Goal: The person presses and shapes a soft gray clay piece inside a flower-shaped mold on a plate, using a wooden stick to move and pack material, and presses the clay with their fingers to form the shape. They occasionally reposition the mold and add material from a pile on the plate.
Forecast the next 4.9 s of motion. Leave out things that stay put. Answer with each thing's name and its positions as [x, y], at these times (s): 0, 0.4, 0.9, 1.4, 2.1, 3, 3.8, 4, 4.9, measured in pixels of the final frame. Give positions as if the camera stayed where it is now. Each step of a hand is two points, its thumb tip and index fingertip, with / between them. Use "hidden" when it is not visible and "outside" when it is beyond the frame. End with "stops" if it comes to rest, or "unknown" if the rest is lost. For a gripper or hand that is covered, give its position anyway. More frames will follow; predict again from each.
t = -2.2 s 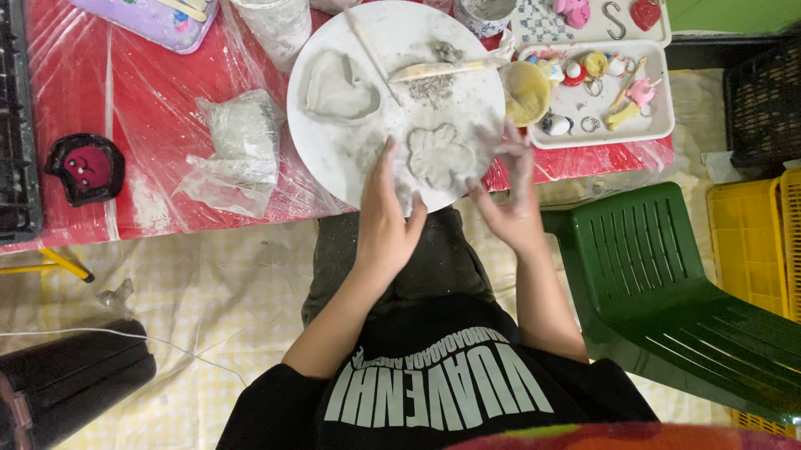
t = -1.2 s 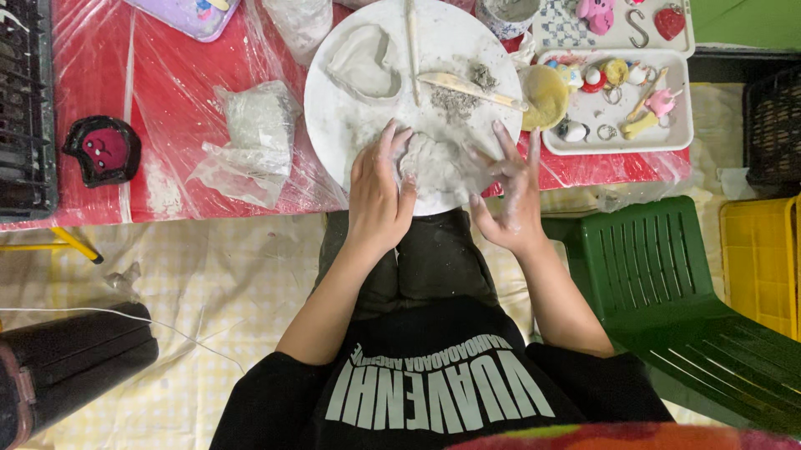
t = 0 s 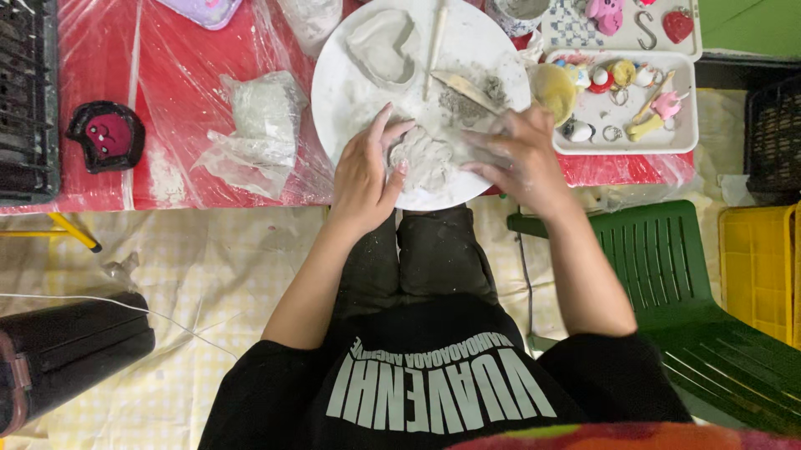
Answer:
flower-shaped gray clay piece: [422, 159] [419, 159] [422, 158] [427, 159] [432, 160] [437, 162] [432, 160] [435, 163] [469, 144]
left hand: [403, 162]/[382, 108] [408, 165]/[388, 110] [408, 166]/[386, 113] [413, 167]/[396, 119] [425, 171]/[401, 125] [431, 183]/[424, 133] [417, 186]/[398, 136] [408, 184]/[394, 137] [438, 207]/[407, 166]
right hand: [470, 172]/[467, 133] [454, 168]/[443, 143] [479, 168]/[485, 150] [471, 207]/[489, 201] [462, 201]/[492, 193] [458, 193]/[475, 167] [445, 197]/[461, 142] [445, 199]/[459, 171] [457, 215]/[474, 199]

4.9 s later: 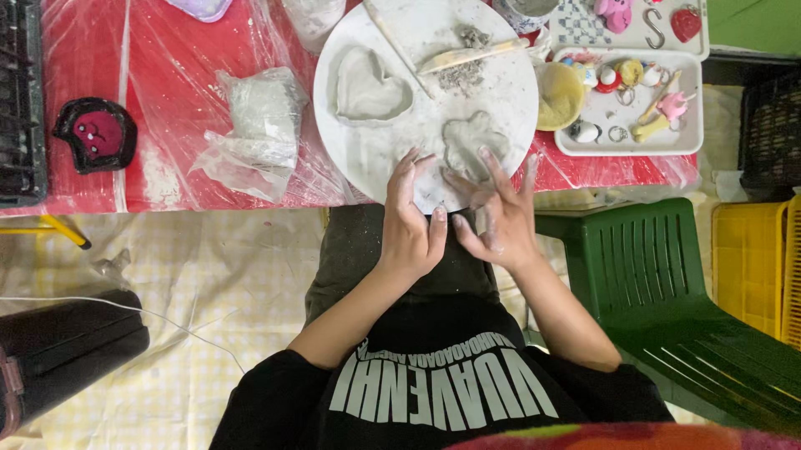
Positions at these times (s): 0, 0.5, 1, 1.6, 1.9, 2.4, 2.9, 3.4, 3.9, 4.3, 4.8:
flower-shaped gray clay piece: [474, 145] [481, 138] [481, 138] [481, 138] [459, 154] [446, 161] [446, 161] [441, 158] stops
flat wooden clay knife: [472, 55] [472, 55] [472, 55] [472, 55] [472, 55] [472, 55] [472, 55] [472, 55] [485, 91] [486, 90] [487, 101]
left hand: [441, 207]/[411, 166] [451, 211]/[419, 168] [452, 220]/[413, 171] [461, 205]/[428, 161] [437, 178]/[414, 133] [415, 174]/[406, 139] [418, 167]/[404, 126] [414, 168]/[400, 124] [410, 166]/[400, 133] stops
right hand: [459, 214]/[476, 198] [474, 214]/[494, 192] [456, 207]/[474, 171] [490, 209]/[512, 191] [466, 204]/[485, 169] [457, 196]/[487, 150] [454, 196]/[481, 141] [519, 104]/[524, 84] [521, 108]/[526, 99] [520, 113]/[527, 101] [450, 16]/[466, 17]

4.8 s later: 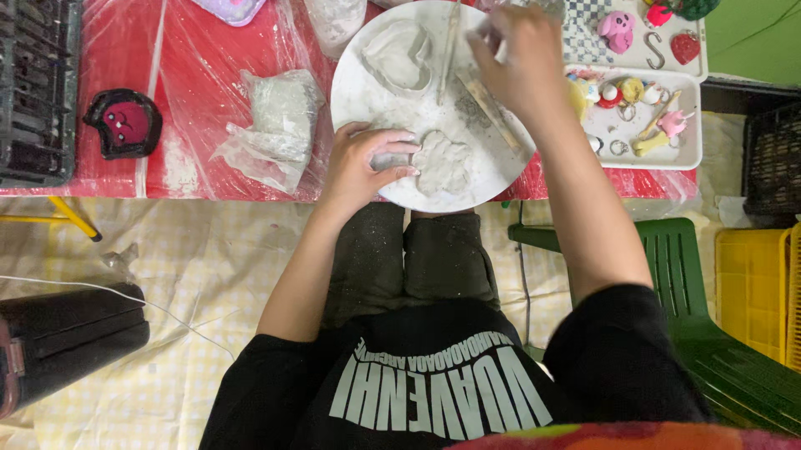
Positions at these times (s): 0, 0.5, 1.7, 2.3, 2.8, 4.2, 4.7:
thin wooden sculpting stick: [448, 53] [483, 49] [437, 69] [432, 82] [448, 73] [506, 115] [525, 116]
left hand: [418, 171]/[410, 141] [423, 171]/[417, 138] [422, 170]/[411, 118] [421, 174]/[397, 107] [424, 175]/[415, 121] [424, 178]/[420, 114] [431, 162]/[428, 109]
right hand: [461, 32]/[476, 34] outside [428, 73]/[436, 71] [424, 94]/[433, 90] [436, 70]/[441, 67] [486, 110]/[488, 121] [520, 101]/[519, 110]

